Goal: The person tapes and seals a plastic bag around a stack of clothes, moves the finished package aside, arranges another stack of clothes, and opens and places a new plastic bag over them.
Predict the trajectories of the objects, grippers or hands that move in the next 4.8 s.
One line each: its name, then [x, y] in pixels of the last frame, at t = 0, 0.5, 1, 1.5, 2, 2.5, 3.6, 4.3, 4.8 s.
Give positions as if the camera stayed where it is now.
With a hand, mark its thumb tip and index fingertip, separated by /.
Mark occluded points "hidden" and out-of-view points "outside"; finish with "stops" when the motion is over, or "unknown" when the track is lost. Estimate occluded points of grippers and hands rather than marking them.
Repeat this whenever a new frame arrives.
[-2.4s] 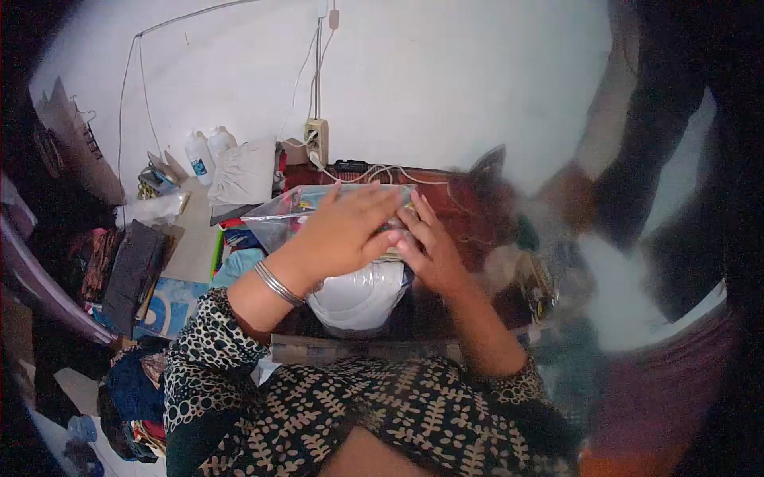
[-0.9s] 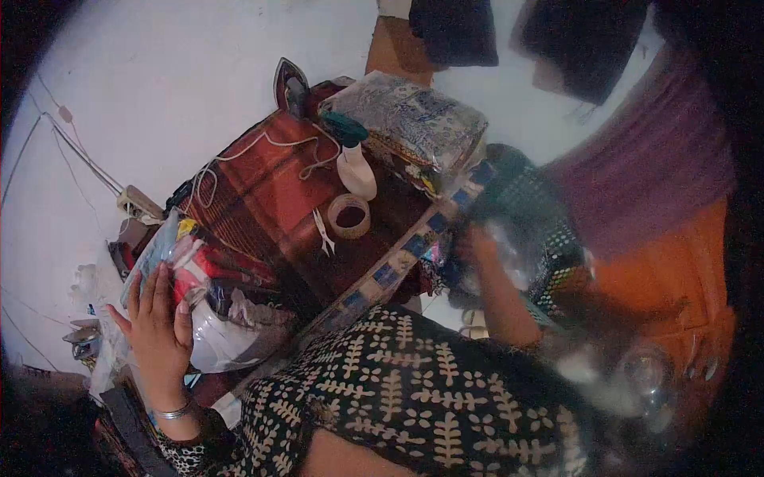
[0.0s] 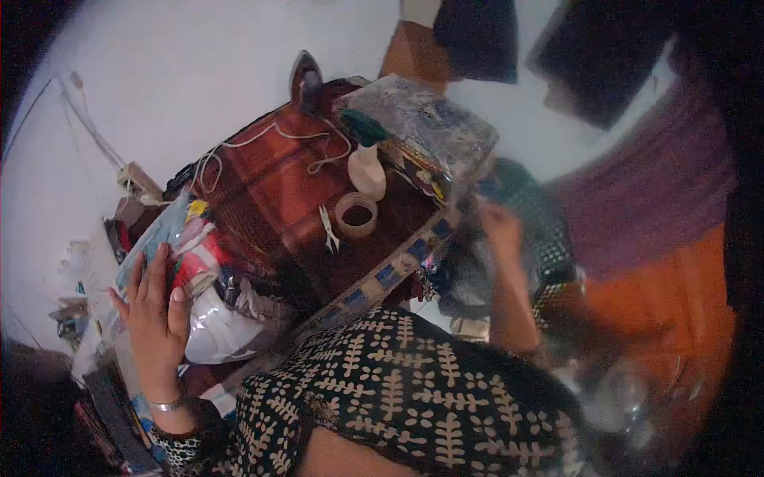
clear plastic bag of folded clothes: [218, 284] [218, 284] [218, 284] [218, 284] [218, 284] [192, 279] [193, 278] [190, 283] [197, 276]
piece of clear tape: [476, 203] [229, 294] [200, 220] [202, 224] [206, 194] hidden hidden hidden hidden
left hand: [175, 287]/[157, 250] [175, 283]/[156, 229] [184, 276]/[163, 217] [187, 276]/[164, 222] [183, 271]/[157, 228] [129, 305]/[140, 301] [120, 302]/[117, 298] [114, 295]/[129, 263] [143, 270]/[134, 248]
right hand: [482, 211]/[484, 211] [240, 295]/[238, 283] [204, 230]/[206, 214] [208, 234]/[192, 200] [196, 207]/[203, 171] [170, 274]/[148, 251] [170, 294]/[143, 267] [166, 296]/[139, 270] [155, 242]/[140, 216]

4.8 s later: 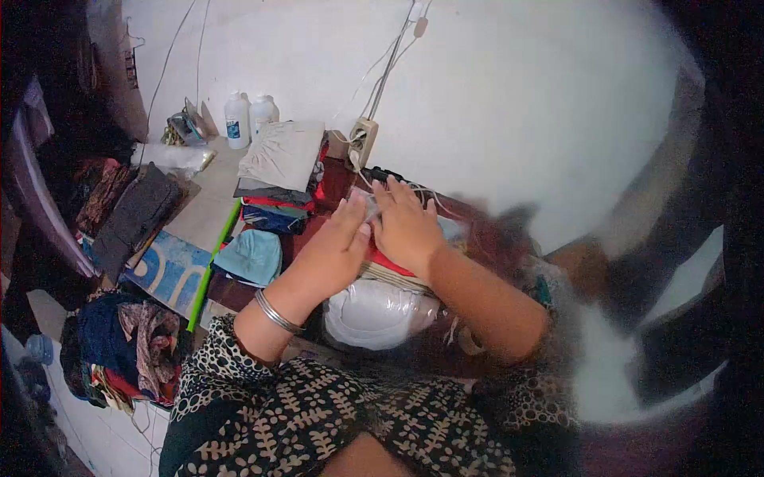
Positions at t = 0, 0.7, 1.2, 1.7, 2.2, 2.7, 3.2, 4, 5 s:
clear plastic bag of folded clothes: [384, 272] [393, 273] [396, 272] [401, 273] [404, 274] [425, 283] [411, 297] [387, 283] [381, 265]
piece of clear tape: hidden hidden hidden hidden hidden hidden hidden [510, 396] [505, 364]
left hand: [364, 227]/[360, 199] [397, 264]/[387, 205] [392, 257]/[382, 190] [342, 266]/[356, 231] [369, 253]/[387, 228] [386, 282]/[398, 235] [372, 264]/[379, 220] [338, 261]/[347, 218] [356, 284]/[361, 228]
right hand: [377, 216]/[381, 185] [415, 241]/[410, 220] [396, 228]/[400, 225] [398, 233]/[405, 229] [402, 237]/[412, 231] [604, 380]/[599, 377] [531, 410]/[525, 404] [516, 398]/[511, 400] [508, 370]/[509, 362]

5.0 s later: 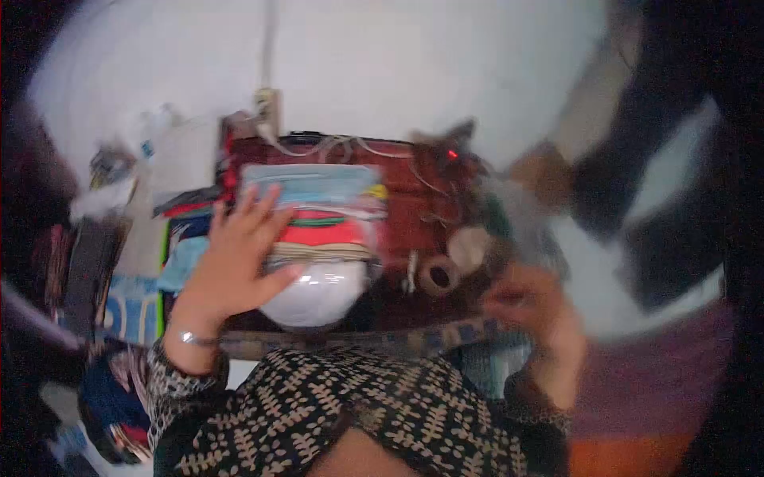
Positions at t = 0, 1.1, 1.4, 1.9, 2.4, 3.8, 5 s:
clear plastic bag of folded clothes: [313, 242] [313, 246] [317, 245] [297, 243] [325, 235] [334, 269] [54, 278]
piece of clear tape: [487, 304] [345, 201] [345, 188] hidden hidden hidden hidden
left hand: [296, 270]/[283, 209] [354, 283]/[317, 214] [350, 283]/[314, 215] [340, 267]/[316, 198] [344, 246]/[322, 185] [275, 262]/[301, 267] [58, 267]/[80, 261]
right hand: [492, 310]/[490, 301] [349, 210]/[358, 191] [346, 191]/[367, 163] [343, 290]/[335, 227] [363, 245]/[359, 197] [364, 242]/[336, 262] [110, 253]/[122, 261]

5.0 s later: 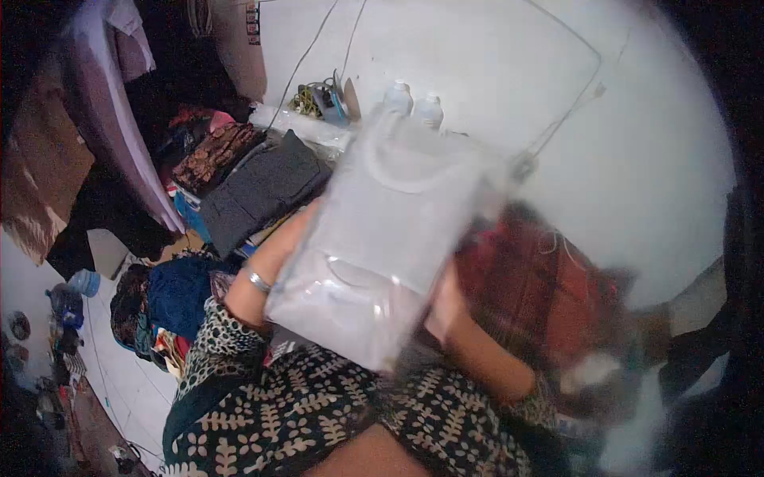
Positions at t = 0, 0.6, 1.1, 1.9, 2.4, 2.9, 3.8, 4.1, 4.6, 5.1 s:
clear plastic bag of folded clothes: [382, 238] [308, 218] [329, 138] stops
stack of folded clothes with beige shorts: [466, 185] [466, 185] [466, 185] [461, 184] [463, 191] [466, 191] [569, 280] [560, 294] [548, 245] [503, 260]
left hand: [330, 204]/[353, 213] [273, 201]/[290, 210] [231, 186]/[236, 172] [409, 167]/[415, 174] [423, 170]/[436, 186] [432, 173]/[443, 187] [514, 259]/[522, 287] [509, 271]/[510, 299] [501, 244]/[503, 273] [456, 259]/[460, 277]
right hand: [447, 252]/[412, 246] [358, 222]/[353, 234] [467, 262]/[473, 260] [506, 206]/[489, 204] [500, 195]/[480, 194] [501, 198]/[483, 198] [605, 286]/[588, 286] [591, 298]/[575, 297] [566, 282]/[552, 285] [525, 307]/[513, 307]

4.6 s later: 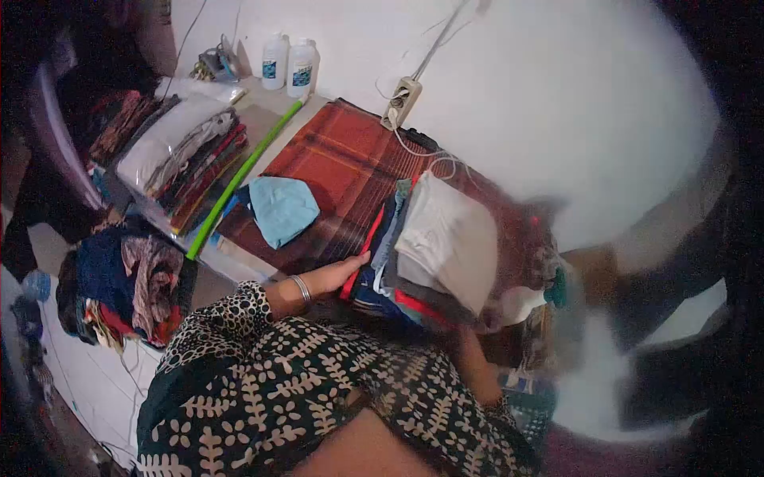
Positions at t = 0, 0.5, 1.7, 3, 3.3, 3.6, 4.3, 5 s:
stack of folded clothes with beige shorts: [432, 248] [385, 251] [369, 283] stops
light blue folded garment: [282, 209] [282, 209] [282, 209] [320, 196] [448, 227] [410, 243] stops
small black folded garment: hidden hidden hidden hidden hidden [264, 266] [264, 266] [258, 237]
left hand: [367, 257]/[377, 275] [330, 258]/[342, 265] [315, 205]/[301, 183] [307, 152]/[324, 153] [415, 183]/[441, 178] [382, 221]/[391, 215] [295, 218]/[296, 194] [261, 228]/[266, 209]
right hand: [458, 278]/[446, 269] [415, 290]/[407, 282] [434, 274]/[450, 252] [485, 316]/[488, 286] [483, 249]/[473, 214] [436, 242]/[452, 215] [383, 255]/[398, 223] [380, 260]/[394, 228]

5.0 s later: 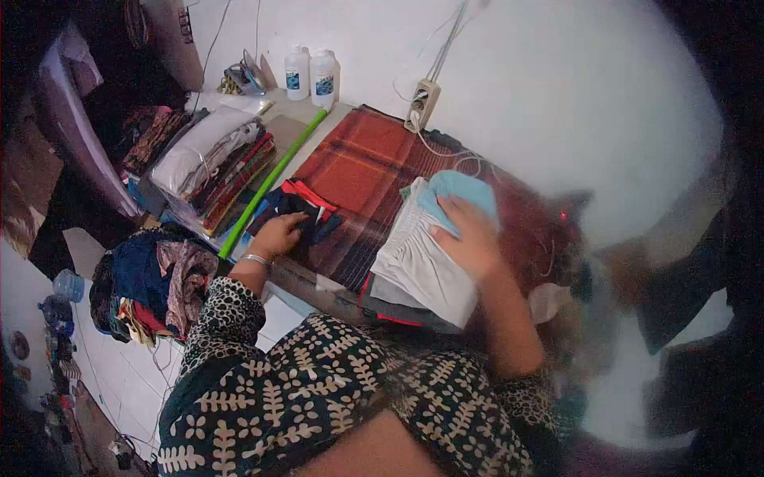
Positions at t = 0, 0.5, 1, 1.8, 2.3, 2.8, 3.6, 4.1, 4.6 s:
small black folded garment: [298, 217] [355, 127] [471, 240] [445, 221] stops
navy underwear with red waistband: [307, 203] [307, 203] [307, 203] [307, 208] [405, 297] [428, 263] stops
left hand: [299, 234]/[304, 215] [351, 139]/[352, 131] [463, 244]/[466, 204] [293, 194]/[277, 197] [424, 270]/[434, 246] [411, 233]/[411, 233] [439, 262]/[453, 226] [442, 259]/[458, 220] [410, 431]/[523, 456]
right hand: [434, 232]/[442, 198] [493, 192]/[494, 176] [481, 222]/[484, 197] [430, 260]/[439, 217] [460, 278]/[484, 215] [482, 265]/[491, 252] [438, 264]/[455, 231] [506, 316]/[511, 299] [492, 376]/[491, 375]

